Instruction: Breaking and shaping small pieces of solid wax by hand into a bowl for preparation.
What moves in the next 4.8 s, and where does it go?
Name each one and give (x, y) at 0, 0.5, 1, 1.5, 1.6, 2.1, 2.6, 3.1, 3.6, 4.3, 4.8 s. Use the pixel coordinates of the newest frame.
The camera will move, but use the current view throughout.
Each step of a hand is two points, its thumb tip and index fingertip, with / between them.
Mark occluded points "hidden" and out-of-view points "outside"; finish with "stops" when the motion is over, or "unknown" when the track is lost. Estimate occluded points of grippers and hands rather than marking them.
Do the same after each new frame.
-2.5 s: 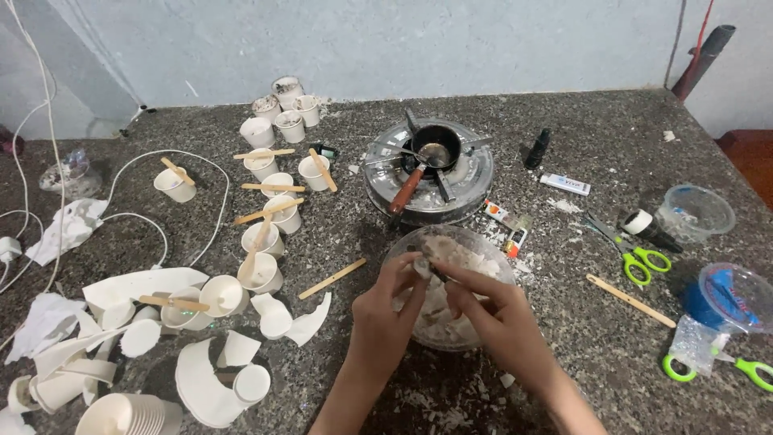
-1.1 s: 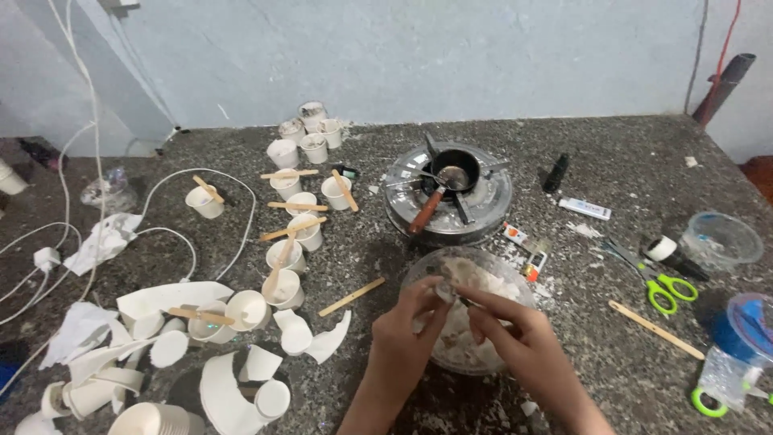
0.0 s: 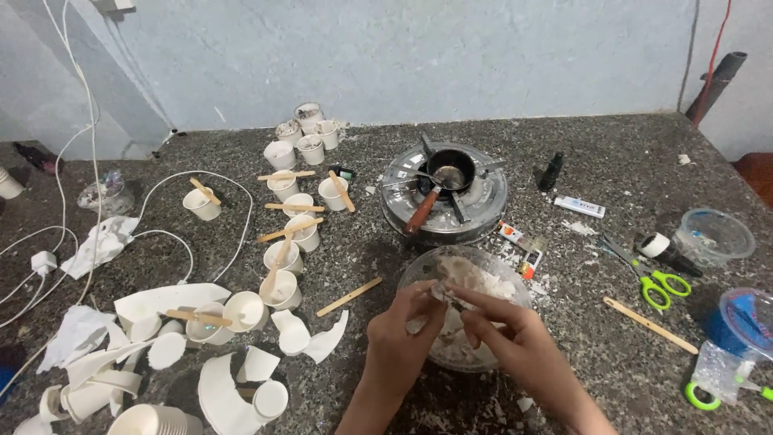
left hand: (446, 314)/(435, 284) (447, 314)/(436, 284) (446, 317)/(436, 294) (445, 316)/(433, 298) (444, 318)/(433, 297) (450, 318)/(436, 301) (452, 313)/(441, 290) stops

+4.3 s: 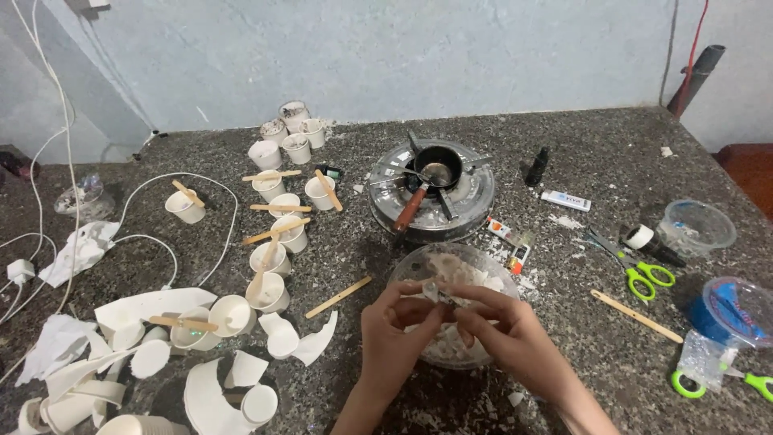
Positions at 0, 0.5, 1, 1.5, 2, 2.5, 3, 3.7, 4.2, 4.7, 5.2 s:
small dark craft knife: (453, 306) (453, 310) (457, 305) (468, 297) (460, 307) (463, 296) (454, 307) (456, 311) (479, 294) (453, 305) (455, 296)
left hand: (444, 311)/(429, 289) (438, 309)/(429, 285) (445, 311)/(438, 291) (441, 307)/(433, 287) (441, 305)/(446, 280) (447, 316)/(448, 285) (434, 302)/(436, 273) (435, 304)/(437, 274) (449, 309)/(453, 288) (438, 305)/(438, 276) (442, 305)/(443, 276)
right hand: (459, 316)/(441, 288) (457, 317)/(435, 286) (458, 316)/(440, 294) (471, 310)/(452, 286) (463, 315)/(448, 268) (471, 308)/(454, 291) (462, 318)/(445, 306) (466, 319)/(446, 311) (487, 302)/(471, 292) (472, 317)/(454, 309) (473, 310)/(454, 299)

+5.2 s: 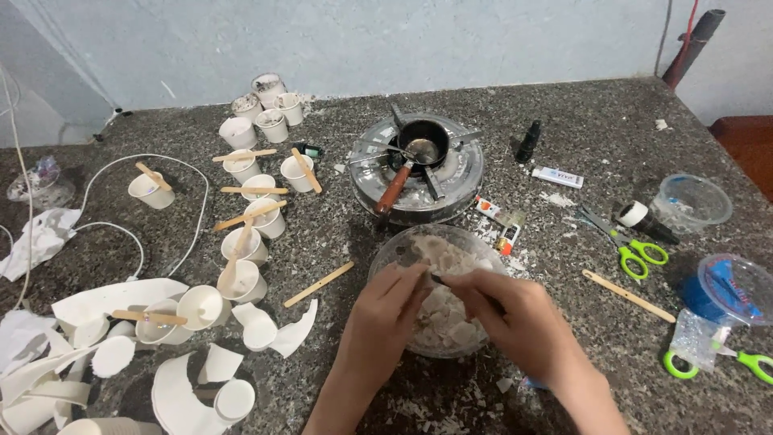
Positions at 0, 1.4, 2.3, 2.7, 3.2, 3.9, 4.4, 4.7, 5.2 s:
small dark craft knife: (442, 282) (438, 287) (437, 276) (438, 277) (447, 274) (444, 276) (449, 270) (447, 279) (436, 296)
left hand: (428, 291)/(429, 261) (424, 291)/(421, 261) (432, 294)/(424, 272) (439, 304)/(428, 285) (447, 305)/(429, 254) (435, 308)/(430, 265) (428, 294)/(425, 258) stops
right hand: (461, 295)/(442, 284) (455, 300)/(438, 287) (450, 293)/(440, 282) (446, 292)/(439, 283) (454, 286)/(443, 277) (458, 287)/(436, 272) (457, 287)/(441, 259) (449, 296)/(438, 270) (450, 306)/(435, 302)

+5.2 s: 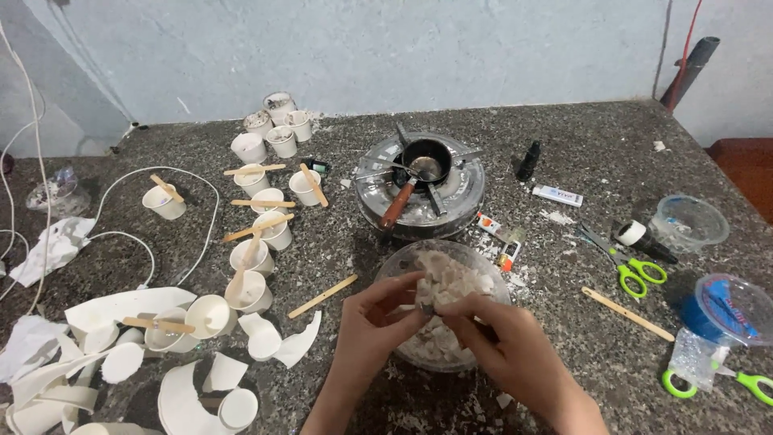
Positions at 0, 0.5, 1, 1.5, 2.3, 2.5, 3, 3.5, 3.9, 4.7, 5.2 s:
small white wax piece with wick: (425, 291) (432, 300) (432, 299) (435, 300) (428, 292) (429, 292) (432, 298) (432, 302) (430, 297) (417, 284) (410, 281)
small dark craft knife: (436, 311) (455, 287) (444, 314) (448, 308) (438, 312) (437, 312) (447, 312) (447, 304) (462, 304) (455, 291) (461, 299)
left hand: (427, 311)/(425, 275) (437, 321)/(434, 280) (437, 322)/(434, 284) (440, 323)/(432, 285) (428, 310)/(424, 273) (429, 310)/(426, 276) (435, 318)/(430, 284) (437, 321)/(436, 288) (432, 317)/(431, 283) (416, 299)/(419, 267) (408, 295)/(410, 263)
right hand: (450, 321)/(435, 317) (469, 302)/(458, 296) (450, 319)/(440, 324) (449, 310)/(446, 311) (450, 322)/(446, 323) (450, 321)/(445, 322) (455, 318)/(447, 313) (448, 312)/(443, 308) (469, 293)/(469, 305) (466, 296)/(448, 282) (462, 302)/(450, 297)

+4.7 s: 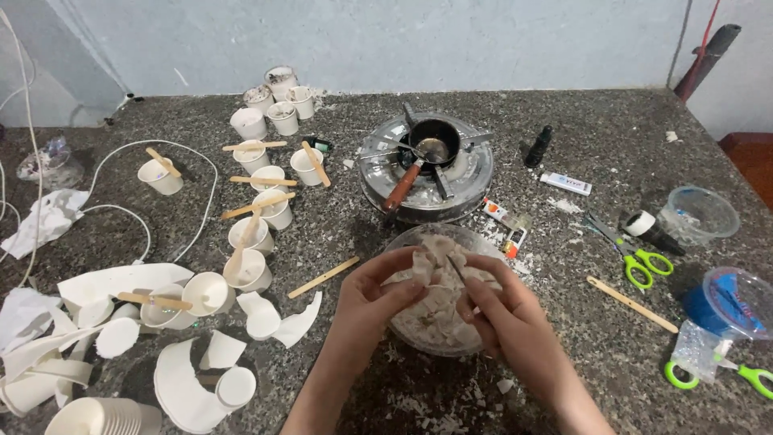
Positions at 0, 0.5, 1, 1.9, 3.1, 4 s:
small white wax piece with wick: (423, 266) (415, 263) (416, 266) (438, 290) (428, 288) (423, 282)
small dark craft knife: (460, 274) (467, 283) (458, 277) (467, 280) (442, 310) (438, 310)
left hand: (422, 281)/(424, 249) (414, 277)/(416, 245) (416, 281)/(410, 253) (439, 311)/(434, 277) (426, 304)/(423, 275) (423, 302)/(417, 274)
right hand: (472, 280)/(453, 265) (468, 286)/(456, 281) (466, 288)/(453, 272) (480, 295)/(472, 288) (461, 318)/(448, 312) (454, 319)/(444, 315)

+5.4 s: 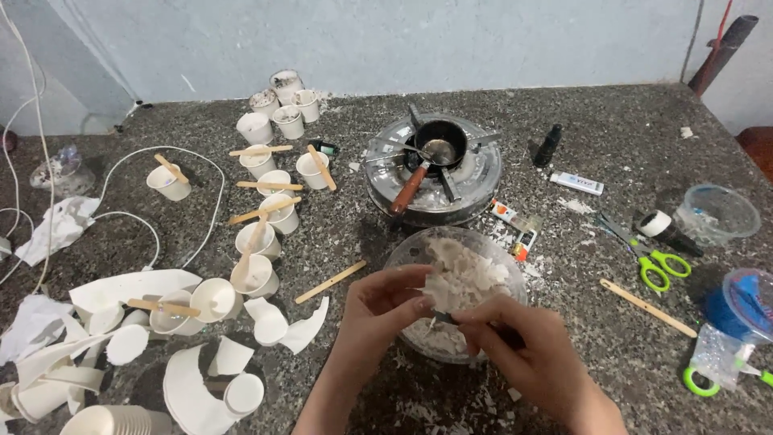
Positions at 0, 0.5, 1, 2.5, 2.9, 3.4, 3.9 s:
small white wax piece with wick: (436, 289) (437, 291) (438, 290) (431, 279) (422, 275) (433, 288) (437, 289)
small dark craft knife: (449, 319) (448, 318) (452, 315) (472, 286) (456, 292) (452, 311) (452, 316)
left hand: (432, 301)/(433, 273) (434, 303)/(436, 275) (434, 305)/(439, 279) (433, 293)/(437, 259) (427, 294)/(424, 257) (430, 295)/(440, 272) (441, 315)/(445, 268)
right hand: (471, 326)/(453, 319) (469, 326)/(455, 321) (470, 321)/(459, 318) (480, 292)/(465, 285) (466, 310)/(456, 297) (467, 323)/(455, 309) (465, 324)/(452, 315)

